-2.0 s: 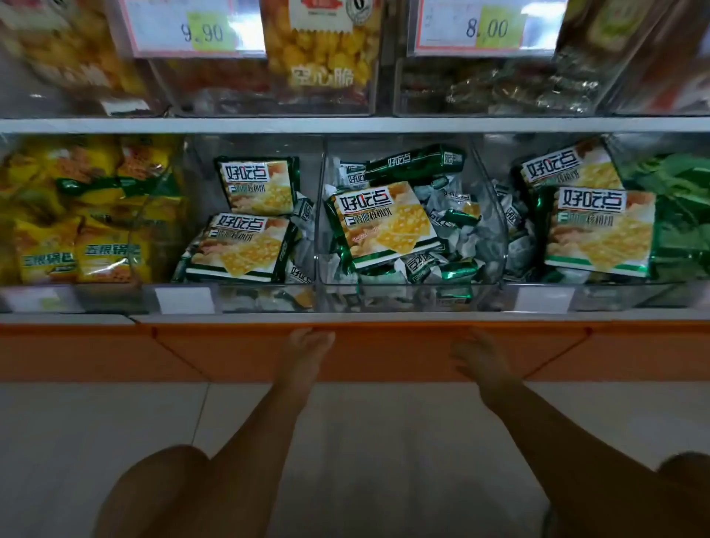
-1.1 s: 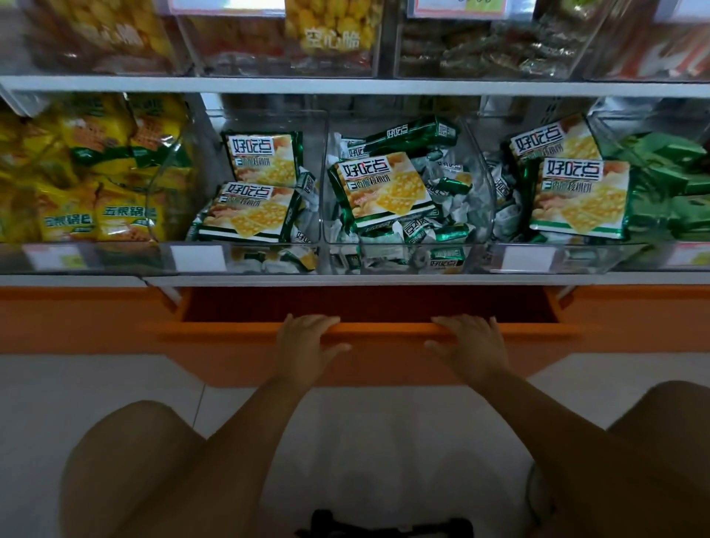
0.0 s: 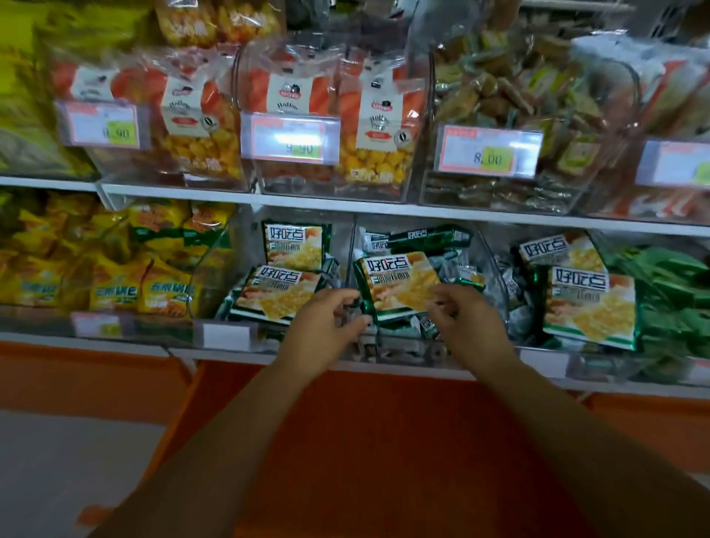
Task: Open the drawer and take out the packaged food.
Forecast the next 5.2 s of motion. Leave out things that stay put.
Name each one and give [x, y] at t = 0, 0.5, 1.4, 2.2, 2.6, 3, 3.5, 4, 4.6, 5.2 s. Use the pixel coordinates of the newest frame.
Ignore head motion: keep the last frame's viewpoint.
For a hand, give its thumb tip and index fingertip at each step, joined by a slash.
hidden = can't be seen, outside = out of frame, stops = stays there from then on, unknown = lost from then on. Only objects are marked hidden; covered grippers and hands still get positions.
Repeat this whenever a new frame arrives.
large green and yellow biscuit pack: [399, 285] [403, 283] [337, 292] [189, 426] [189, 440] [238, 433] [268, 408] [264, 403] stops
large green and yellow biscuit pack: [429, 240] [429, 240] [425, 249] [322, 434] [280, 435] [248, 389] hidden hidden hidden hidden
large green and yellow biscuit pack: [274, 294] [274, 294] [274, 294] [274, 294] [274, 294] [274, 294] [274, 294] [274, 294] [269, 282] [203, 261]
left hand: [368, 315]/[360, 290] [388, 290]/[369, 253] [325, 288]/[319, 279] [180, 422]/[188, 402] [176, 434]/[176, 412] [227, 430]/[226, 406] [198, 449]/[197, 408] [231, 301]/[228, 276] [257, 280]/[243, 257] [192, 259]/[191, 266]
right hand: [428, 302]/[429, 288] [416, 284]/[427, 272] [430, 233]/[442, 242] [341, 416]/[333, 391] [296, 419]/[298, 413] [248, 432]/[259, 416] [270, 411]/[291, 397] [286, 295]/[280, 284] [289, 274]/[294, 253] [303, 239]/[318, 231]

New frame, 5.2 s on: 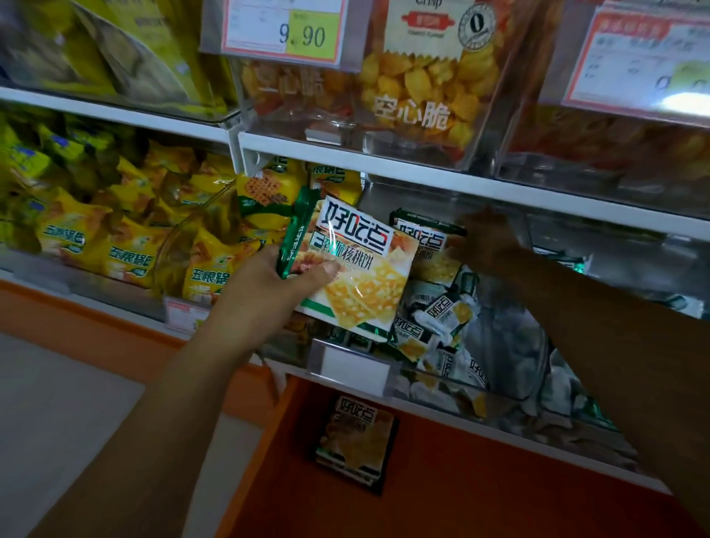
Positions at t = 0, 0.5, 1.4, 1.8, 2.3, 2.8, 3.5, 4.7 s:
large green and yellow biscuit pack: [349, 266] [311, 350] [281, 498] [331, 518] outside stops
large green and yellow biscuit pack: [427, 246] [442, 279] outside outside hidden hidden hidden hidden
left hand: [333, 260]/[324, 267] [299, 356]/[285, 340] [265, 487]/[267, 471] outside/[294, 502] outside/[343, 523] outside outside outside
right hand: [442, 242]/[457, 233] [472, 302]/[476, 256] [353, 470]/[353, 471] [356, 512]/[365, 474] [413, 524]/[409, 489] outside outside outside

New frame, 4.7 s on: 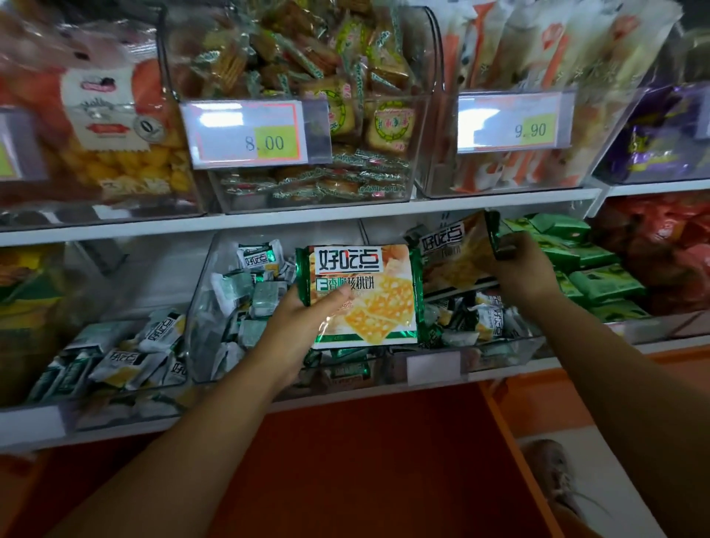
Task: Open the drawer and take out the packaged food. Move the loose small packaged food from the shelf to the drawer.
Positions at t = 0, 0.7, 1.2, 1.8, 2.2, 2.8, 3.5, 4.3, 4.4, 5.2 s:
large green and yellow biscuit pack: [361, 296] outside outside outside outside outside stops
large green and yellow biscuit pack: [457, 254] [265, 496] [159, 491] [140, 493] stops
handful of small green and white snack packets: hidden hidden hidden hidden hidden [140, 343] [149, 336] [210, 482] [253, 491] [309, 533]
left hand: [349, 285]/[344, 278] outside/[61, 514] outside outside outside [110, 368]/[116, 335] [132, 351]/[118, 316] [179, 516]/[194, 456] [224, 526]/[231, 483] outside/[281, 505]
right hand: [474, 258]/[497, 246] [296, 485]/[317, 465] [167, 494]/[205, 482] outside/[130, 528] outside [140, 344]/[130, 326] [150, 367]/[165, 327] [175, 520]/[205, 467] [236, 520]/[252, 483] [319, 531]/[333, 493]

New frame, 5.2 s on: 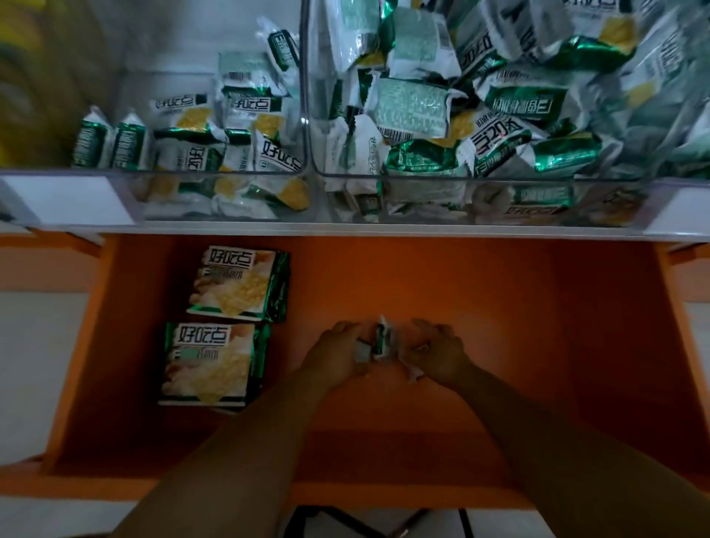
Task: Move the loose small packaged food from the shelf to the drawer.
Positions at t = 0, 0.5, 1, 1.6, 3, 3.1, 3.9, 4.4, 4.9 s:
handful of small green and white snack packets: [385, 346] [379, 365] [379, 365] [379, 365] [379, 365] [379, 365] [379, 365] hidden hidden
handful of small green and white snack packets: [194, 166] [194, 166] [182, 151] [187, 157] [388, 343] [389, 343] [301, 481] hidden hidden
left hand: [371, 368]/[362, 321] [300, 292]/[295, 256] [152, 154]/[149, 92] [160, 170]/[160, 120] [370, 346]/[362, 322] [370, 346]/[361, 315] [118, 185]/[125, 124] [190, 155]/[179, 62] [197, 154]/[174, 79]
right hand: [403, 350]/[414, 319] [361, 334]/[356, 298] [237, 174]/[214, 151] [236, 196]/[223, 139] [403, 354]/[416, 328] [399, 351]/[420, 318] [238, 167]/[203, 141] [254, 108]/[213, 40] [233, 144]/[226, 84]

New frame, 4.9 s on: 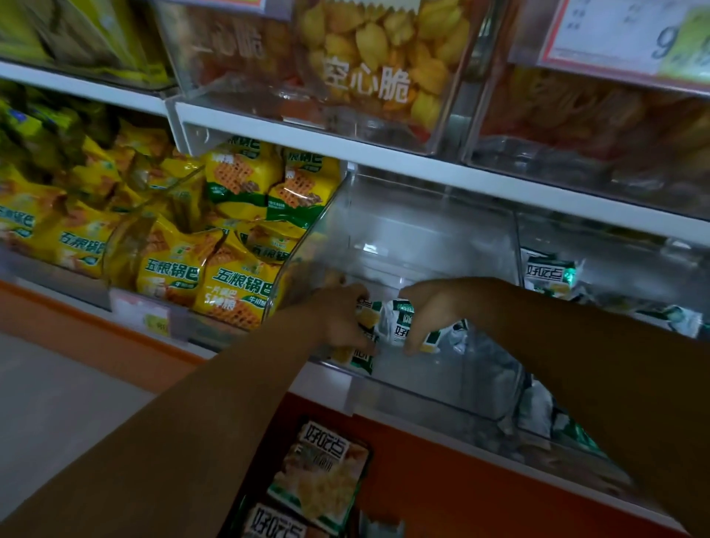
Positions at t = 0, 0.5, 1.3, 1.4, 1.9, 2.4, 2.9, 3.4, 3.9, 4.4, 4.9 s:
handful of small green and white snack packets: [385, 326] [384, 316] outside outside outside outside hidden hidden hidden hidden hidden
small green and white snack packet: [460, 350] [460, 350] [460, 350] [460, 350] [460, 350] [460, 350] [446, 337] [440, 341] [421, 368] [425, 350] outside
small green and white snack packet: hidden hidden hidden hidden hidden hidden hidden [540, 309] [645, 391] [615, 388] outside
left hand: [375, 349]/[368, 289] [383, 339]/[367, 295] outside outside outside outside/[534, 528] [455, 356]/[443, 313] [435, 357]/[439, 323] [444, 371]/[431, 312] [439, 375]/[414, 342] outside/[583, 514]
right hand: [404, 349]/[400, 300] [397, 345]/[403, 299] outside outside outside outside [569, 344]/[560, 317] [519, 326]/[533, 278] [622, 412]/[634, 356] [595, 406]/[601, 357] outside

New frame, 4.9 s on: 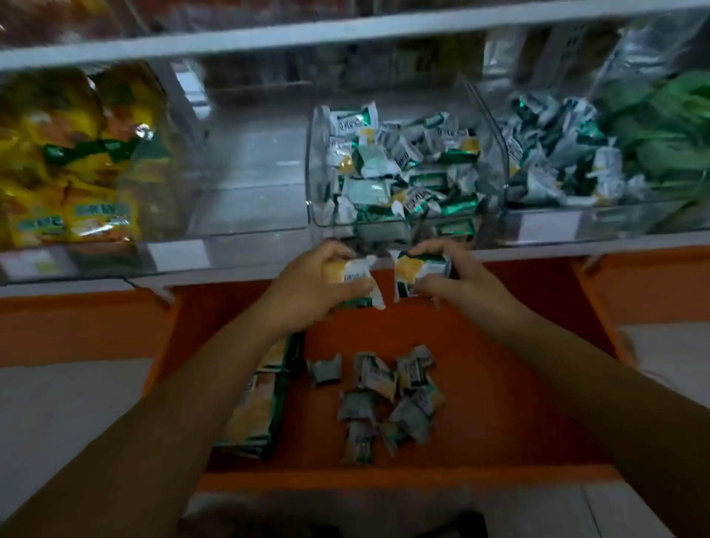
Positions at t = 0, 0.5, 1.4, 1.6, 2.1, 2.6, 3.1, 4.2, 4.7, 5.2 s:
small green and white snack packet: [355, 281] [406, 380] hidden hidden hidden hidden hidden hidden hidden hidden
small green and white snack packet: [419, 274] [442, 381] hidden hidden hidden hidden hidden hidden hidden hidden
handful of small green and white snack packets: [394, 185] [394, 185] [394, 185] [394, 185] [401, 167] [402, 169] [422, 136] [415, 363] [418, 358] hidden
left hand: [374, 276]/[359, 255] [411, 382]/[402, 364] [423, 226]/[424, 201] [403, 182]/[395, 146] [388, 182]/[374, 140] [387, 183]/[374, 147] [390, 155]/[380, 99] [405, 378]/[399, 338] [413, 239]/[424, 212] [400, 192]/[383, 155]
right hand: [410, 279]/[405, 255] [442, 379]/[446, 369] [461, 227]/[454, 220] [450, 167]/[444, 150] [408, 187]/[420, 129] [413, 194]/[422, 140] [432, 164]/[456, 96] [432, 383]/[440, 347] [446, 254]/[440, 233] [401, 194]/[408, 162]

